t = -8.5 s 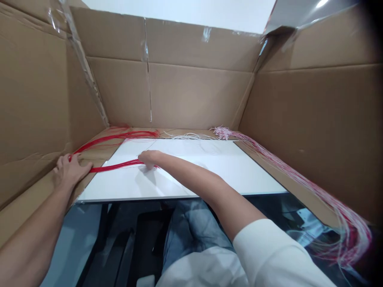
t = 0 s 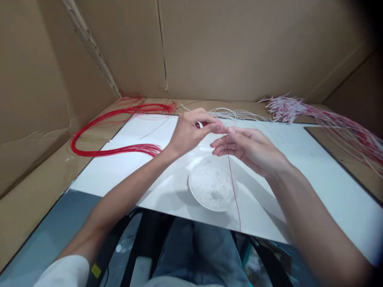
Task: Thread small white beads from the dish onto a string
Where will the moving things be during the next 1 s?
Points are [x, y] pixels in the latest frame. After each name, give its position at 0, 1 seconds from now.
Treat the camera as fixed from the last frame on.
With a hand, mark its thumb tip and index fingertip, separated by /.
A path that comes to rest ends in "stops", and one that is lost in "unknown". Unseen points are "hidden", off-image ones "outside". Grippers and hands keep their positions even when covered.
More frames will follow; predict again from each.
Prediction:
single red string: [233, 187] [254, 212]
left hand: [232, 125]/[223, 129] [206, 141]/[207, 143]
right hand: [224, 128]/[214, 134] [216, 143]/[214, 147]

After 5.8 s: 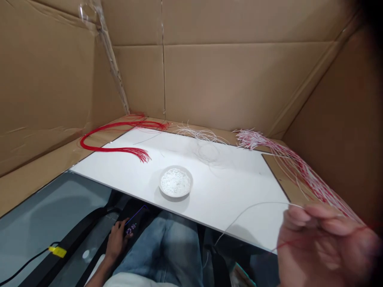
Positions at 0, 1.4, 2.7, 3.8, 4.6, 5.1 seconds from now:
single red string: [288, 242] [153, 191] [146, 204] [153, 204] [175, 185] [206, 180]
single white string: [257, 204] [156, 186] hidden hidden [174, 185] [205, 176]
left hand: [129, 231]/[130, 220] [151, 197]/[147, 194] [145, 205]/[147, 210] [150, 204]/[152, 206] [167, 187]/[168, 190] [176, 181]/[180, 184]
right hand: [337, 235]/[323, 227] [155, 190]/[149, 194] [146, 205]/[144, 213] [155, 204]/[151, 213] [177, 183]/[175, 188] [206, 179]/[204, 184]

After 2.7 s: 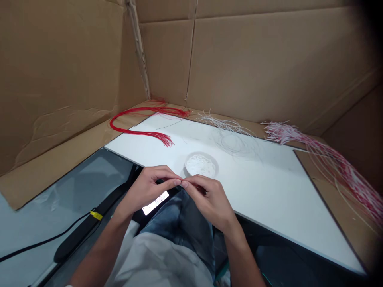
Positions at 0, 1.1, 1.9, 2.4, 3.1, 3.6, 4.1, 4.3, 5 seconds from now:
single red string: [181, 180] [187, 181] [209, 167] [239, 166] [210, 170] [210, 172] [211, 173] [211, 173] [215, 177]
single white string: hidden hidden [208, 167] [239, 162] [211, 170] [220, 175] [228, 181] stops
small white bead: hidden hidden hidden hidden [208, 169] hidden hidden hidden [213, 176]
left hand: [181, 181]/[182, 186] [185, 181]/[186, 183] [198, 169]/[199, 172] [202, 166]/[205, 169] [207, 167]/[209, 170] [206, 171]/[209, 172] [206, 171]/[211, 174] [206, 171]/[210, 174] [208, 175]/[213, 179]
right hand: [182, 182]/[178, 188] [190, 182]/[186, 189] [212, 165]/[207, 170] [240, 165]/[235, 170] [217, 171]/[212, 176] [216, 174]/[210, 176] [216, 175]/[211, 178] [216, 175]/[211, 178] [219, 180]/[216, 184]

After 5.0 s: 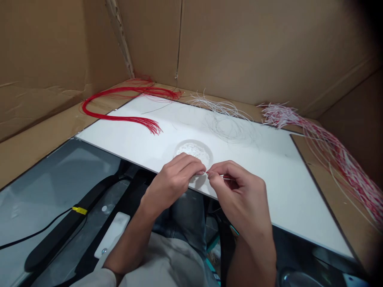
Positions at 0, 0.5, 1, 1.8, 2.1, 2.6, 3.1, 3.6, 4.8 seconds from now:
single red string: [208, 172] [208, 171] [207, 171] [203, 172] [202, 170] [200, 171] [195, 169] stops
single white string: [226, 179] [226, 180] [223, 178] [223, 181] [218, 179] [201, 169] [194, 166] [193, 170] [191, 169]
small white bead: [205, 171] [206, 171] [206, 173] [202, 174] [200, 172] [197, 170] [193, 167] [192, 168] [191, 169]
left hand: [199, 170]/[205, 174] [200, 171]/[205, 175] [201, 172]/[206, 176] [204, 174]/[204, 176] [202, 171]/[202, 173] [197, 165]/[200, 168] [192, 163]/[195, 166] [193, 164]/[195, 167] [199, 172]/[200, 175]
right hand: [213, 176]/[209, 181] [213, 176]/[209, 184] [211, 176]/[207, 182] [208, 173]/[203, 181] [206, 172]/[201, 178] [209, 167]/[202, 180] [201, 168]/[195, 180] [198, 171]/[195, 189] [197, 174]/[193, 184]

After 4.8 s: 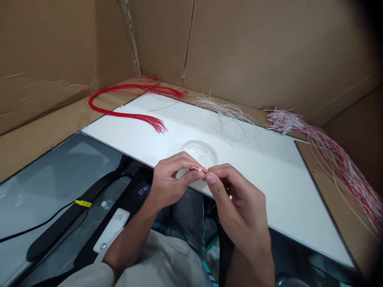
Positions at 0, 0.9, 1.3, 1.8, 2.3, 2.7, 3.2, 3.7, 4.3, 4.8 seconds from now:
single white string: [200, 170] [204, 173] [206, 166] [209, 174] [227, 179] [205, 170] [205, 176] [203, 178] [201, 175] [200, 173]
left hand: [209, 173]/[209, 176] [206, 169]/[206, 172] [201, 164]/[199, 168] [202, 167]/[201, 168] [201, 163]/[205, 161] [200, 163]/[206, 160] [198, 173]/[194, 166] [200, 177]/[195, 171] [199, 177]/[197, 171] [201, 174]/[197, 171]
right hand: [206, 175]/[201, 184] [209, 170]/[203, 180] [212, 171]/[208, 172] [214, 169]/[207, 174] [210, 169]/[204, 174] [204, 173]/[198, 172] [212, 170]/[206, 182] [209, 174]/[203, 183] [207, 171]/[200, 179] [204, 172]/[199, 178]

